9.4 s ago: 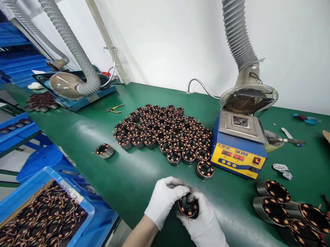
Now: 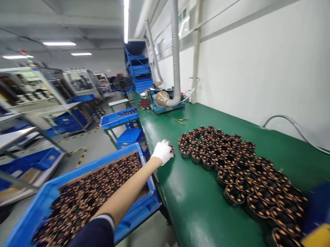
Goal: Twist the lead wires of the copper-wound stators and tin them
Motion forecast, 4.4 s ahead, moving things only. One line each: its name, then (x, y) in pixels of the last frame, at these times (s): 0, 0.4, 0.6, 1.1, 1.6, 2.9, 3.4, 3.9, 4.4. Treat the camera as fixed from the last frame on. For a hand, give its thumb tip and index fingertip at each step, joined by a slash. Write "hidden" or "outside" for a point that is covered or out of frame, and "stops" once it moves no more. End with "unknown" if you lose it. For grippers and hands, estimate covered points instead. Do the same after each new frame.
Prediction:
copper-wound stator: (171, 150) (210, 215) outside outside outside outside outside outside outside
left hand: (176, 155)/(171, 153) (210, 230)/(212, 222) outside outside outside outside outside (251, 225)/(252, 226) outside

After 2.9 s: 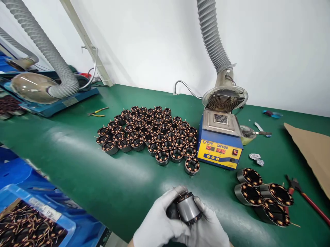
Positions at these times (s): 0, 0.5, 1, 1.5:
copper-wound stator: (188, 208) (181, 216) (185, 209) (184, 211)
left hand: (186, 227)/(186, 192) (179, 192)/(178, 189) (169, 177)/(172, 175) (182, 193)/(180, 191)
right hand: (194, 198)/(176, 202) (186, 213)/(176, 200) (174, 213)/(182, 202) (176, 213)/(183, 201)

